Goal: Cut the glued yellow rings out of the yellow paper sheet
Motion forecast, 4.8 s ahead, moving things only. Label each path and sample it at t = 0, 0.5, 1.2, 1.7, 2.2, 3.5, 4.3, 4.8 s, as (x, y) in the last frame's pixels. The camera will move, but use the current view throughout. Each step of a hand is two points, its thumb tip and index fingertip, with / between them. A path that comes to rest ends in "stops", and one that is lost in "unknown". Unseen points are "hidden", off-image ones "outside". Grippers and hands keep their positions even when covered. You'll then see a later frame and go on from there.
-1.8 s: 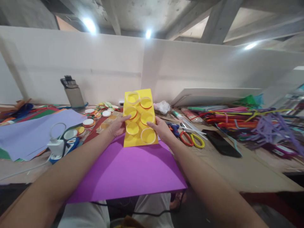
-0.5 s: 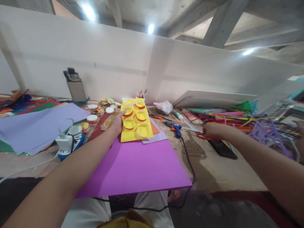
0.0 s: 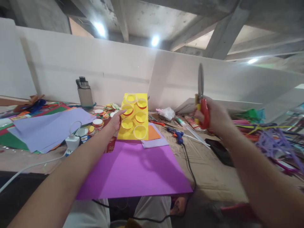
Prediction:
yellow paper sheet with glued rings: (134, 117) (136, 114) (139, 119) (138, 118) (138, 106) (148, 109) (132, 98) (135, 100)
scissors with red and yellow handles: (202, 101) (155, 119) (167, 119) (166, 120) (164, 122) (178, 115) (152, 129) (151, 130)
left hand: (127, 111)/(132, 109) (123, 108)/(129, 107) (122, 108)/(124, 104) (121, 109)/(123, 105) (117, 106)/(119, 104) (129, 110)/(132, 108) (121, 103)/(124, 101) unknown
right hand: (191, 113)/(193, 103) (153, 120)/(151, 120) (159, 122)/(156, 115) (159, 119)/(157, 113) (163, 116)/(161, 118) (172, 115)/(178, 109) (148, 130)/(150, 131) (145, 130)/(149, 133)

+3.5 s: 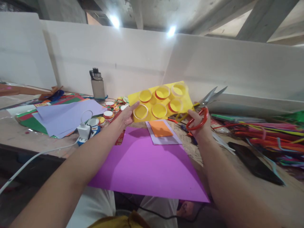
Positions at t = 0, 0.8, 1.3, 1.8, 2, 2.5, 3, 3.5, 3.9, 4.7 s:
yellow paper sheet with glued rings: (161, 102) (143, 89) (147, 91) (151, 93) (153, 94) (148, 100) (149, 97) (152, 99) (152, 99) (155, 100)
scissors with red and yellow handles: (198, 110) (165, 123) (164, 124) (164, 124) (163, 124) (163, 124) (163, 126) stops
left hand: (139, 102)/(142, 100) (132, 94)/(135, 92) unknown
right hand: (189, 109)/(197, 104) (160, 124)/(161, 126) (156, 124)/(160, 128) (155, 124)/(159, 128) (156, 124)/(159, 128) (161, 126)/(158, 124) (158, 128)/(157, 126) (157, 126)/(159, 130) (156, 126)/(159, 131) (155, 126)/(162, 133)

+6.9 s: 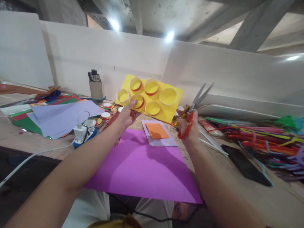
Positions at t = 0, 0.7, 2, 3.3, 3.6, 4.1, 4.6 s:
yellow paper sheet with glued rings: (148, 98) (140, 88) (149, 95) (152, 99) (152, 99) (147, 102) (146, 100)
scissors with red and yellow handles: (191, 112) (156, 128) (160, 125) (165, 122) stops
left hand: (136, 99)/(136, 97) (134, 94)/(136, 92) (133, 99)/(143, 100) (144, 108)/(144, 106) (145, 110)/(145, 108) (145, 110)/(146, 108) (141, 107)/(141, 106)
right hand: (177, 116)/(184, 105) (148, 127)/(150, 129) (151, 122)/(156, 129) (159, 117)/(160, 123) (161, 116)/(161, 123) stops

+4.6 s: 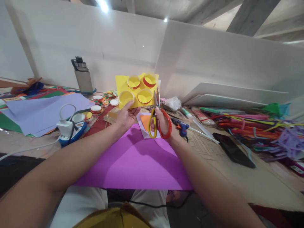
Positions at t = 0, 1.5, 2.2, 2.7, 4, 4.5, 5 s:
yellow paper sheet with glued rings: (137, 91) (139, 93) (140, 93) (134, 90) (139, 92) (139, 92) (143, 94)
yellow paper cutout piece: hidden (166, 99) (165, 101) (140, 116) stops
left hand: (132, 99)/(132, 97) (135, 103)/(135, 100) (136, 102)/(135, 99) (123, 93)/(124, 95) (122, 91)/(127, 93) (122, 91)/(127, 93) (131, 98)/(130, 98)
right hand: (154, 106)/(152, 115) (161, 103)/(152, 111) (160, 104)/(154, 112) (154, 108)/(152, 114) unknown

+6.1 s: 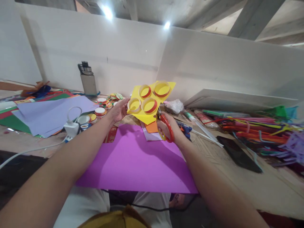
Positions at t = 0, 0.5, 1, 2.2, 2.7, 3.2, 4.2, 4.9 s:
yellow paper sheet with glued rings: (149, 99) (150, 100) (154, 104) (155, 107) (145, 105) (131, 97) (137, 98) (138, 97)
scissors with red and yellow handles: hidden (164, 123) (167, 125) (170, 128) (164, 123) (158, 122) (154, 123) (154, 123)
left hand: (129, 99)/(132, 99) (141, 109)/(140, 103) (146, 112)/(145, 107) (147, 115)/(148, 110) (136, 103)/(137, 102) (128, 95)/(125, 94) (133, 97)/(131, 98) (136, 101)/(132, 98)

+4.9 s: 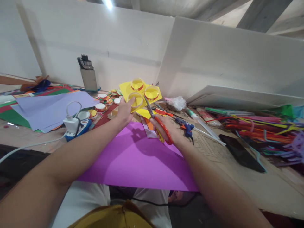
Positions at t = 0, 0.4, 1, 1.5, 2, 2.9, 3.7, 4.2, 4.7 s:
yellow paper sheet with glued rings: (140, 93) (139, 93) (143, 94) (145, 95) (146, 94) (147, 94) (151, 97) (156, 97) (156, 101)
scissors with red and yellow handles: (155, 120) (155, 120) (157, 119) (158, 120) (159, 119) (160, 120) (163, 123) (165, 125) (167, 126)
left hand: (137, 96)/(133, 93) (137, 97)/(132, 94) (140, 99)/(135, 94) (133, 95)/(133, 94) (137, 96)/(135, 94) (138, 97)/(135, 89) (143, 99)/(139, 93) (141, 100)/(137, 100) (141, 103)/(137, 102)
right hand: (147, 120)/(154, 127) (148, 119)/(154, 127) (150, 119)/(154, 124) (150, 118)/(153, 121) (150, 118)/(154, 120) (151, 117)/(154, 121) (155, 116)/(157, 119) (154, 116)/(155, 115) (154, 116)/(155, 117)

